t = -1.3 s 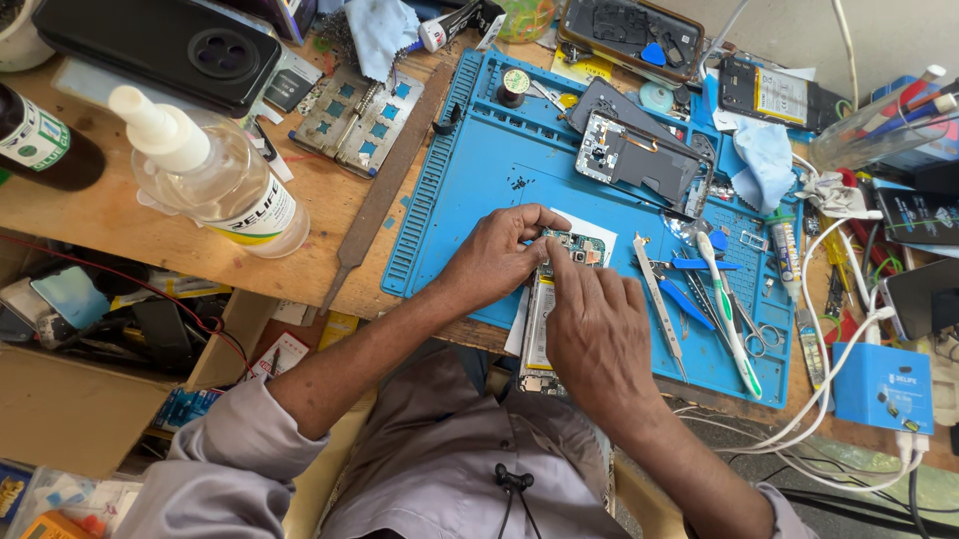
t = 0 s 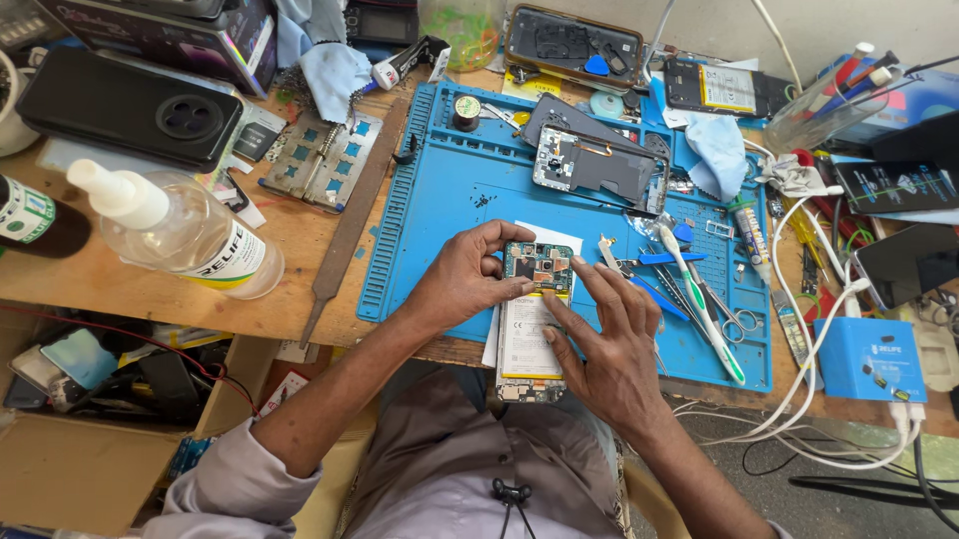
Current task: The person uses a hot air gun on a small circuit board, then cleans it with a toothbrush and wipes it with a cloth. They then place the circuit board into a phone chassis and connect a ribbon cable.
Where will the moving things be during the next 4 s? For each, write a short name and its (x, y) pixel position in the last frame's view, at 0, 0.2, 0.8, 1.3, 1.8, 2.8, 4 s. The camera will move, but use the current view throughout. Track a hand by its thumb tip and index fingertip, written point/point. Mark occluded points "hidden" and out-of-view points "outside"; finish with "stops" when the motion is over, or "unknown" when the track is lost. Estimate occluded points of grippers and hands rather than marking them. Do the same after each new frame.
right hand: (552, 331)/(549, 294) (597, 273)/(593, 244) (558, 279)/(547, 252) (544, 274)/(518, 226) (545, 270)/(512, 206) (583, 267)/(572, 249) (577, 262)/(566, 252)

